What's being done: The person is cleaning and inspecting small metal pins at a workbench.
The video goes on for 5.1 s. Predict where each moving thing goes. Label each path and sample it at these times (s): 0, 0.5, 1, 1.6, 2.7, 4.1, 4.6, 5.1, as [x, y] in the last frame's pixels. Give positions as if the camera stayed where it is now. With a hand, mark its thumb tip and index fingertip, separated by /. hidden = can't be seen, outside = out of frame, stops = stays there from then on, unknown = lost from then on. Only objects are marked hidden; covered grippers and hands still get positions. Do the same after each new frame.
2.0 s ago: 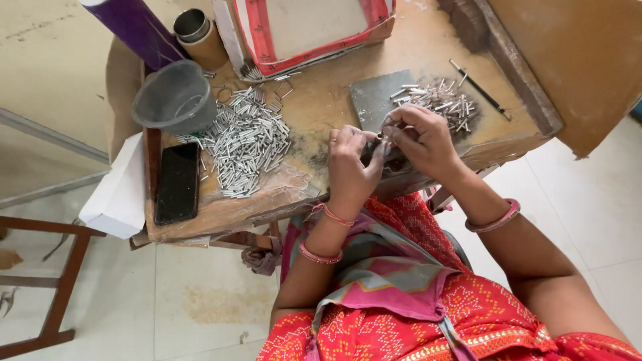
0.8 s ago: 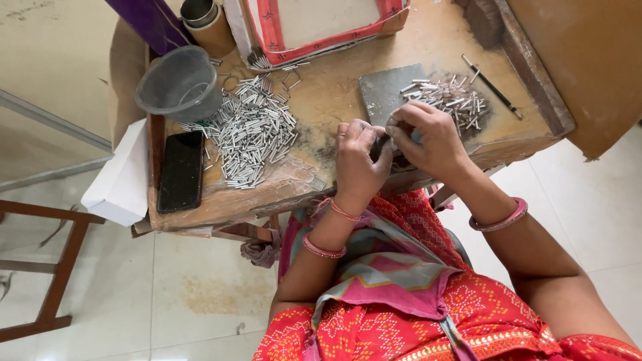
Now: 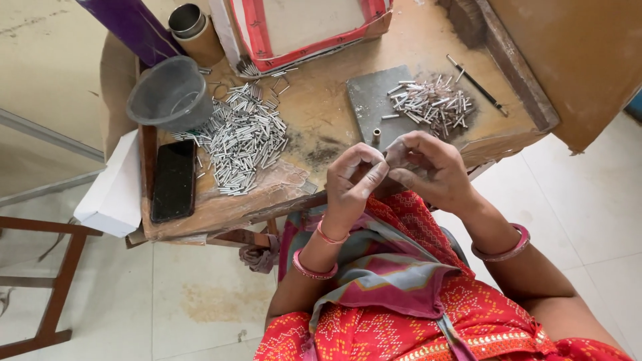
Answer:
small metal pin: hidden hidden hidden [395, 163] [401, 178] [405, 182] [400, 184] [397, 179]
left hand: [384, 164]/[380, 167] [318, 140]/[317, 139] [302, 144]/[304, 136] [386, 167]/[389, 158] [397, 181]/[385, 177] [400, 183]/[390, 179] [399, 186]/[393, 185] [397, 181]/[386, 181]
right hand: [395, 174]/[398, 151] [389, 177]/[387, 169] [385, 176]/[384, 169] [404, 159]/[398, 159] [418, 177]/[415, 173] [409, 183]/[418, 177] [406, 187]/[410, 181] [405, 179]/[409, 175]

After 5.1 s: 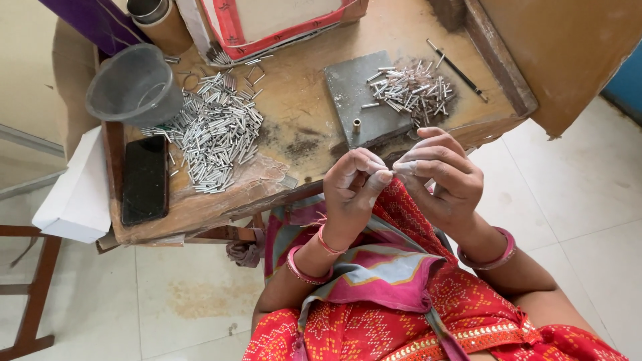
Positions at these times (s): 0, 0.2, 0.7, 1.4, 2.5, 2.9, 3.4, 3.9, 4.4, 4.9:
thin black tool with metal tip: [457, 70] [457, 70] [457, 70] [457, 70] [480, 69] [493, 118] [421, 192] [426, 193] [433, 199] [439, 194]
pile of bristle-tipped metal pins: [412, 91] [412, 91] [412, 91] [440, 84] [433, 95] stops
small metal pin: [389, 171] [387, 173] hidden hidden hidden hidden [387, 176] [398, 174] [410, 182] [414, 183]
left hand: [388, 173]/[377, 173] [389, 175]/[377, 176] [308, 133]/[306, 141] [289, 132]/[284, 140] [299, 134]/[291, 141] [336, 162]/[331, 165] [378, 168]/[375, 167] [391, 171]/[387, 167] [406, 180]/[406, 182] [407, 183]/[407, 175]
right hand: [397, 172]/[402, 167] [395, 182]/[397, 170] [359, 135]/[355, 120] [372, 106]/[372, 92] [485, 83]/[482, 66] [493, 124]/[487, 108] [413, 185]/[402, 171] [415, 185]/[409, 177] [412, 195]/[419, 187] [416, 194]/[422, 191]

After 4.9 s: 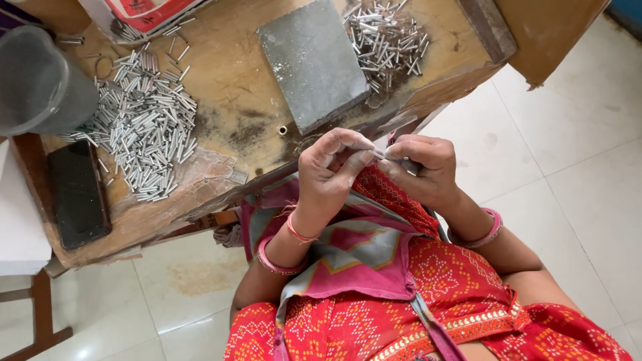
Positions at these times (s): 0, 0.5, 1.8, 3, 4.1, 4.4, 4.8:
thin black tool with metal tip: [406, 163] [409, 161] [398, 164] [425, 68] [373, 116] [381, 138] [410, 144]
small metal pin: [377, 153] [378, 151] [372, 153] hidden hidden [295, 85] [295, 85]
small metal pin: hidden hidden hidden [362, 75] [344, 100] [350, 124] [378, 134]
left hand: [369, 154]/[367, 145] [369, 151]/[369, 145] [367, 153]/[364, 151] [360, 73]/[359, 75] [338, 96]/[334, 91] [342, 118]/[338, 110] [371, 135]/[372, 127]
right hand: [383, 165]/[389, 159] [381, 162]/[387, 161] [382, 164]/[384, 154] [393, 59]/[398, 52] [367, 111]/[356, 82] [373, 134]/[363, 104] [382, 139]/[390, 133]

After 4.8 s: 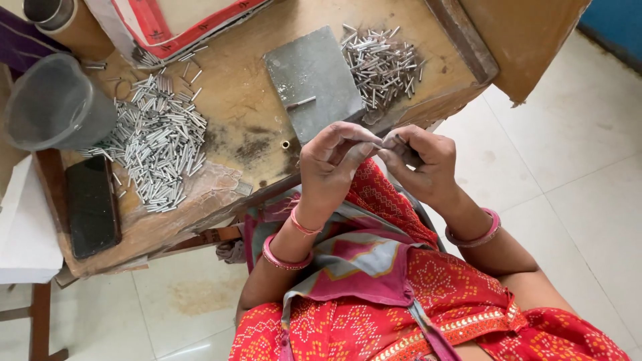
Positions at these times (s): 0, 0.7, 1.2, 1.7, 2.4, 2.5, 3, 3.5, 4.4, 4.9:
thin black tool with metal tip: [407, 154] [407, 167] [406, 164] [408, 157] [408, 89] [412, 88] [427, 55] [389, 120] [393, 146] [409, 156]
small metal pin: [377, 145] [374, 153] [377, 154] [382, 149] [309, 115] [299, 110] stops
small metal pin: hidden hidden hidden hidden hidden hidden [395, 106] [351, 103] [367, 133] [380, 142]
left hand: [371, 147]/[372, 139] [369, 145]/[371, 144] [374, 149]/[370, 147] [373, 150]/[369, 143] [338, 94]/[341, 89] [366, 95]/[363, 80] [388, 102]/[387, 105] [342, 95]/[337, 94] [364, 125]/[360, 126] [375, 146]/[371, 138]
right hand: [382, 151]/[389, 145] [383, 161]/[387, 153] [385, 157]/[393, 154] [385, 146]/[388, 145] [395, 92]/[399, 80] [390, 91]/[395, 80] [408, 51]/[402, 40] [379, 114]/[368, 99] [378, 139]/[367, 107] [384, 151]/[385, 149]

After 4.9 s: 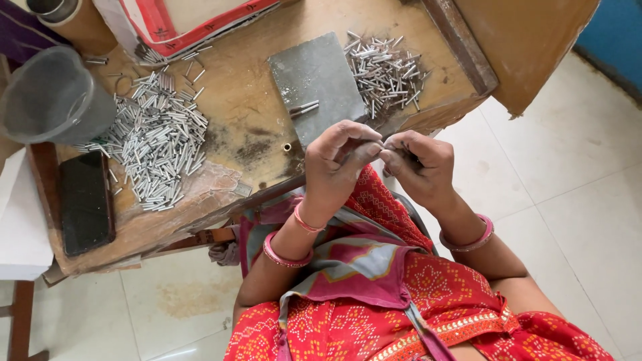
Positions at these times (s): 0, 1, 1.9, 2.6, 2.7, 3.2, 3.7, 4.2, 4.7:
thin black tool with metal tip: [408, 157] [404, 166] [403, 169] [406, 106] [409, 104] [418, 79] [381, 116] [387, 148] [411, 163]
small metal pin: [380, 143] [375, 152] [373, 151] [316, 113] [314, 115] [306, 123] stops
small metal pin: hidden hidden hidden hidden hidden [382, 108] [352, 104] [366, 136] [384, 148]
left hand: [376, 147]/[371, 139] [372, 147]/[373, 146] [376, 153]/[369, 149] [313, 102]/[312, 97] [336, 99]/[337, 93] [376, 99]/[375, 102] [347, 100]/[343, 97] [363, 135]/[358, 133] [376, 147]/[375, 138]
right hand: [384, 152]/[385, 150] [380, 167]/[387, 157] [383, 162]/[387, 158] [393, 96]/[397, 88] [390, 96]/[395, 89] [403, 67]/[406, 58] [377, 113]/[370, 98] [378, 143]/[369, 112] [387, 157]/[394, 154]

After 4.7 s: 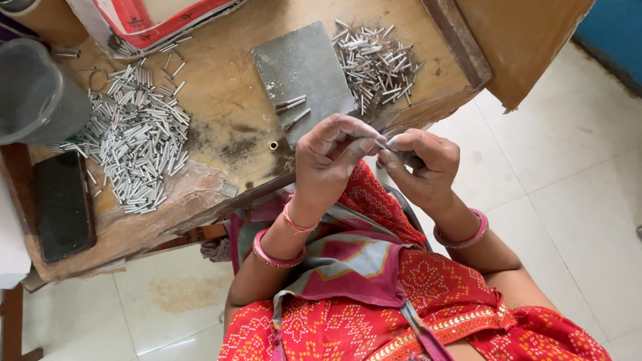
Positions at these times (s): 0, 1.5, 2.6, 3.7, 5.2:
thin black tool with metal tip: [407, 157] [423, 142] [430, 59] [402, 139] [430, 116]
small metal pin: [380, 143] [360, 140] [296, 110] [296, 110] hidden
small metal pin: hidden hidden [395, 103] [371, 126] [309, 109]
left hand: [371, 142]/[370, 132] [356, 143]/[352, 137] [382, 104]/[382, 104] [363, 130]/[361, 120] [310, 113]/[305, 109]
right hand: [383, 152]/[390, 149] [398, 130]/[398, 129] [405, 50]/[403, 36] [382, 139]/[379, 133] [412, 103]/[409, 93]

